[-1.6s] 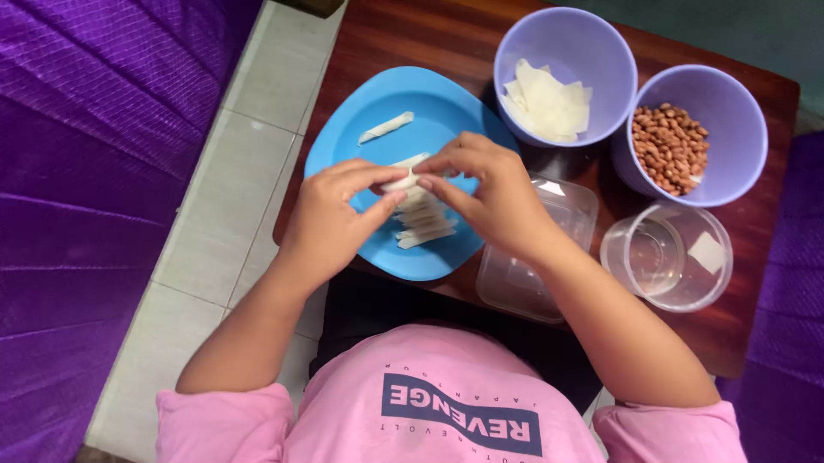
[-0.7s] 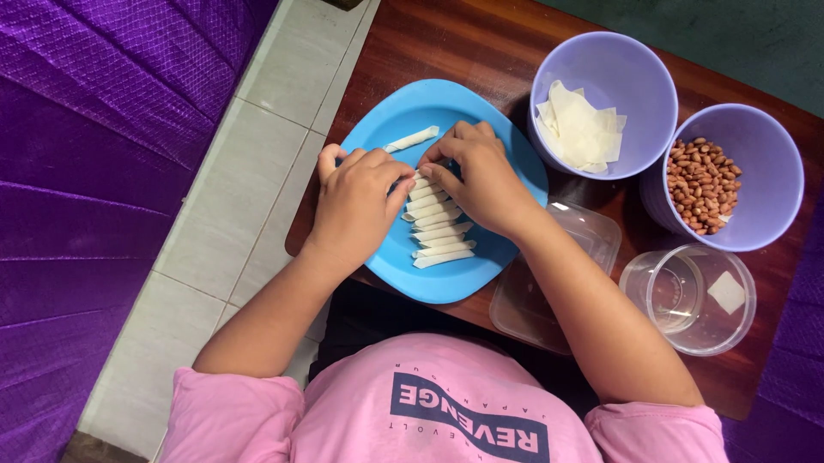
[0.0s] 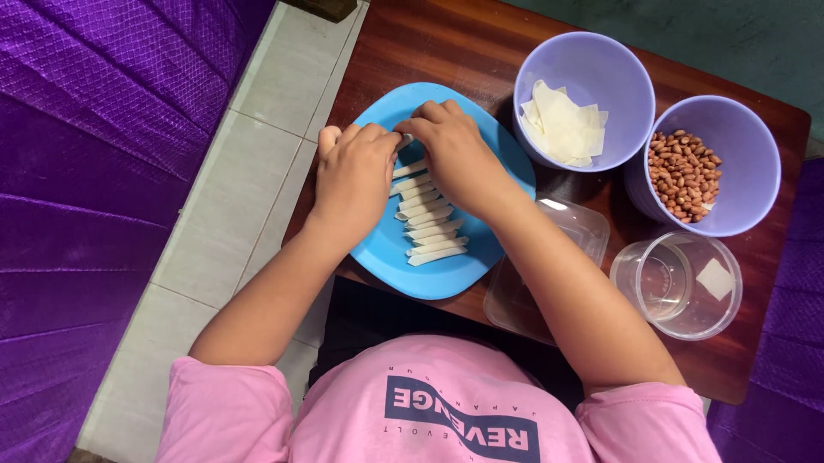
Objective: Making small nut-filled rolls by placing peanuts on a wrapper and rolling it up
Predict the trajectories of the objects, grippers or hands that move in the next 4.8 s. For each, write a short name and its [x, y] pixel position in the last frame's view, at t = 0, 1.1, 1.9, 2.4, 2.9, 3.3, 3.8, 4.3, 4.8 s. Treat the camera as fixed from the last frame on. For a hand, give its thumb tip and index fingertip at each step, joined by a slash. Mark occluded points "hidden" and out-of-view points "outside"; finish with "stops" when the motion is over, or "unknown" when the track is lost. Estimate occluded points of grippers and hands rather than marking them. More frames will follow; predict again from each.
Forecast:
thin white pastry wrapper: hidden hidden hidden [567, 94] [613, 233] [563, 306] [563, 290] [558, 278] [567, 263]
left hand: [393, 153]/[399, 145] [405, 173]/[406, 161] [535, 90]/[549, 95] [567, 114]/[584, 91] [601, 226]/[628, 196] [554, 305]/[573, 298] [527, 302]/[531, 298] [543, 298]/[549, 277] [543, 325]/[558, 261]
right hand: [426, 142]/[400, 138] [453, 180]/[430, 157] [573, 126]/[578, 130] [583, 110]/[589, 105] [614, 262]/[642, 187] [568, 317]/[571, 301] [581, 316]/[573, 298] [556, 305]/[558, 287] [566, 291]/[567, 270]

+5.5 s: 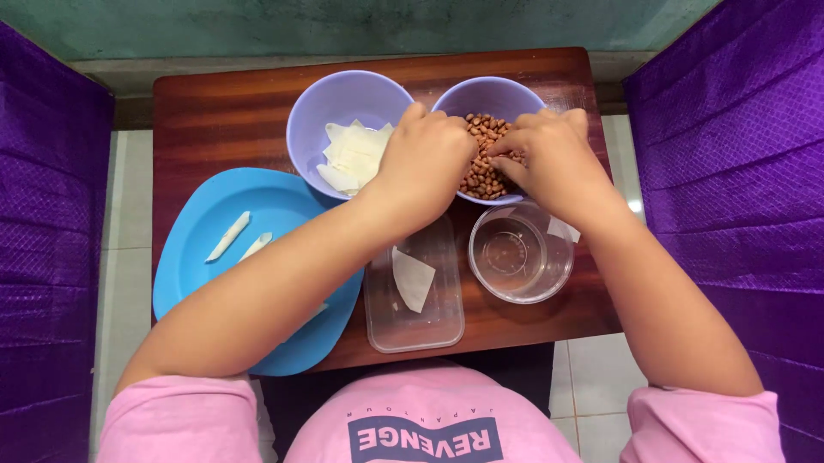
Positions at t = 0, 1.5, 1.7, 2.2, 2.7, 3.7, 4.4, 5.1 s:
left hand: [469, 153]/[459, 160] [413, 298]/[413, 286] [412, 323]/[413, 297] [400, 285]/[409, 276] [398, 294]/[410, 285] [403, 312]/[400, 310] [404, 309]/[400, 309] [405, 318]/[402, 317]
right hand: [494, 167]/[495, 158] [436, 328]/[441, 318] [420, 319]/[424, 312] [419, 305]/[416, 299] [412, 314]/[408, 308] [411, 322]/[409, 310] [413, 318]/[411, 306] [417, 312]/[412, 304]

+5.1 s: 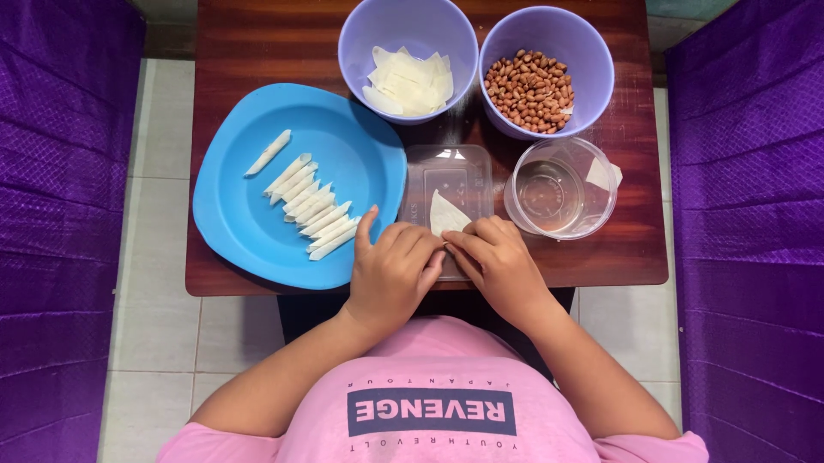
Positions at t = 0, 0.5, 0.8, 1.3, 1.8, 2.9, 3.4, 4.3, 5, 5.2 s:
left hand: [440, 249]/[437, 247] [440, 242]/[445, 228] [441, 251]/[436, 253] [438, 248]/[440, 247] [439, 245]/[437, 242] [442, 251]/[437, 242] [442, 250]/[436, 243] [440, 246]/[434, 239] stops

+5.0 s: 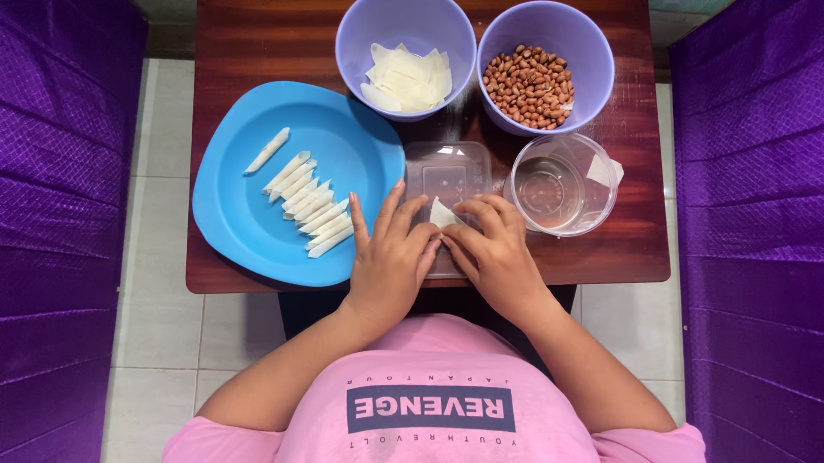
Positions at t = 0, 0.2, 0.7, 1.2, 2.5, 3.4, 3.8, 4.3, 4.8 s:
thin white pastry wrapper: [442, 217] [442, 217] [441, 220] [443, 219] [440, 225] [440, 222] [443, 229] stops
right hand: [445, 238]/[447, 232] [445, 238]/[446, 230] [445, 239]/[445, 231] [446, 238]/[445, 230] [443, 246]/[443, 234] [446, 231]/[445, 224] [489, 278]/[461, 230] [635, 372]/[610, 281] [523, 236]/[541, 224]

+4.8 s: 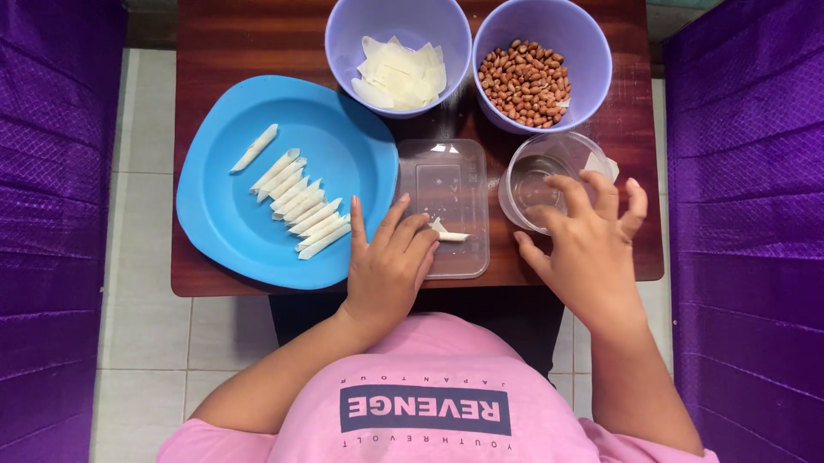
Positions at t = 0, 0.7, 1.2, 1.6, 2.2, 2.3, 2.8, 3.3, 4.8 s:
thin white pastry wrapper: [444, 234] [444, 235] [441, 233] [434, 225] [435, 226] [433, 226] [437, 223] [439, 232] [435, 266]
left hand: [434, 240]/[436, 238] [434, 242]/[434, 237] [436, 243]/[435, 235] [433, 243]/[433, 231] [432, 239]/[435, 230] [434, 239]/[434, 230] [434, 235]/[430, 226] [439, 238]/[428, 234] [432, 277]/[433, 276]
right hand: [521, 236]/[539, 224] [517, 220]/[544, 230] [464, 244]/[455, 224] [455, 243]/[441, 221] [457, 247]/[439, 216] [458, 248]/[439, 218] [441, 230]/[446, 225] [446, 242]/[451, 234] [444, 275]/[435, 256]

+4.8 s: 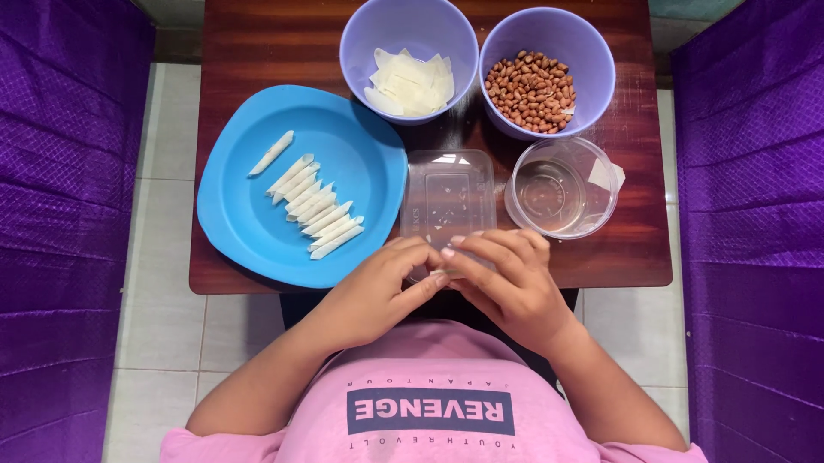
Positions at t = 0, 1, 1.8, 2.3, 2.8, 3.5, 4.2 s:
thin white pastry wrapper: [444, 269] [356, 244] [264, 169] [279, 172] [275, 165] [279, 166] hidden
left hand: [442, 280]/[442, 280] [355, 249]/[352, 234] [258, 171]/[258, 167] [271, 176]/[269, 178] [253, 167]/[252, 161] [268, 171]/[273, 164] [371, 98]/[368, 86]
right hand: [453, 278]/[445, 259] [363, 248]/[354, 237] [267, 164]/[263, 163] [288, 166]/[283, 163] [284, 149]/[266, 142] [293, 156]/[286, 159] [441, 92]/[434, 77]

